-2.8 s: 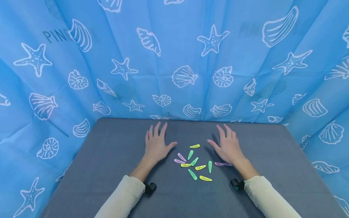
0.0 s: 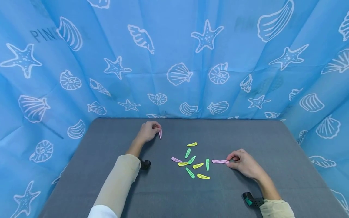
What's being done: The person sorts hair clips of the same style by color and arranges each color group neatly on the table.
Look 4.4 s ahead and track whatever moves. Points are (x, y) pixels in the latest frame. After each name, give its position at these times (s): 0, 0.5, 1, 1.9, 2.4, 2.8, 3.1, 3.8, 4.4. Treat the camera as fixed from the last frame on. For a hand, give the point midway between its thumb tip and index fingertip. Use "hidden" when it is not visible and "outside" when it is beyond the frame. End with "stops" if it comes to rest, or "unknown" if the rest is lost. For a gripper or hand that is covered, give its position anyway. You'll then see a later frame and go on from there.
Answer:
pink hair clip: (160, 134) (153, 127) stops
pink hair clip: (224, 162) (225, 162) (222, 161) (224, 156) (212, 149) (191, 142) (178, 134) (163, 128) (163, 128)
left hand: (164, 129) (157, 123) (158, 124) (157, 127) stops
right hand: (230, 163) (230, 164) (230, 163) (232, 158) (217, 148) (193, 136) (180, 130) (166, 125) (166, 121)

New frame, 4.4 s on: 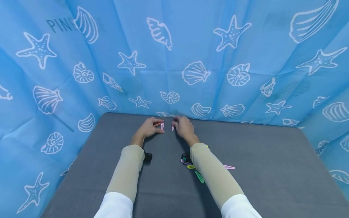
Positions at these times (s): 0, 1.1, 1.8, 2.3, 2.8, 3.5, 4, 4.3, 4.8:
pink hair clip: (184, 162) (184, 162) (184, 162) (183, 161) (185, 152) (182, 129) (184, 128) stops
right hand: (176, 121) (181, 148) (184, 161) (187, 164) (188, 147) (187, 126) (189, 125) (188, 125) (186, 125)

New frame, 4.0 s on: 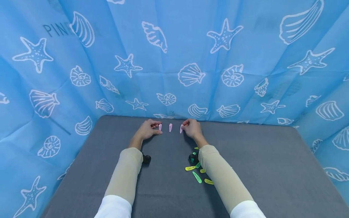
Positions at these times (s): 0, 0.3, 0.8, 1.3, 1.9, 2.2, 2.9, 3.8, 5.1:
pink hair clip: (226, 167) (226, 167) (226, 167) (226, 167) (226, 167) (226, 167) (226, 167) (223, 166) (193, 131)
right hand: (186, 126) (185, 126) (183, 126) (178, 136) (195, 153) (208, 157) (226, 161) (223, 166) (197, 127)

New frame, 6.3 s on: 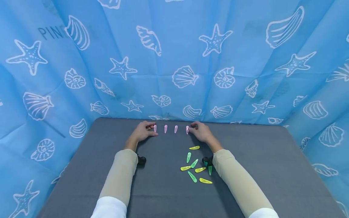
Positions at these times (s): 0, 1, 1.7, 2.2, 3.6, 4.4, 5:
yellow hair clip: (185, 168) (185, 168) (185, 168) (185, 168) (172, 157) (154, 144) (153, 141)
left hand: (160, 128) (164, 120) (177, 144) (183, 163) (174, 155) (158, 140) (157, 141)
right hand: (194, 127) (204, 134) (201, 144) (200, 148) stops

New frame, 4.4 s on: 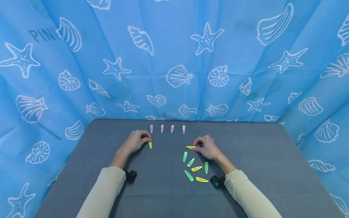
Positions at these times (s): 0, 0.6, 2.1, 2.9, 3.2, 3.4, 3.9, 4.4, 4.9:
yellow hair clip: (191, 147) (191, 147) (174, 143) (160, 142) stops
right hand: (197, 148) (198, 148) (177, 140) (162, 139) (163, 136) (165, 132) (179, 137) (190, 156) (195, 166)

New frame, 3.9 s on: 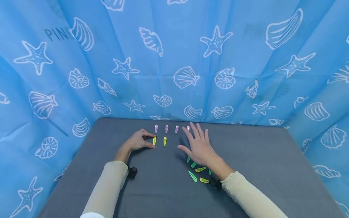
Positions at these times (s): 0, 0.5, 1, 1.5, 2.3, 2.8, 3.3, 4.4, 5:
yellow hair clip: (200, 170) (200, 170) (200, 170) (198, 169) (190, 160) (180, 147) (176, 142) stops
right hand: (185, 137) (194, 157) (199, 167) (201, 170) (193, 161) (183, 144) (180, 139) (178, 135) (188, 149)

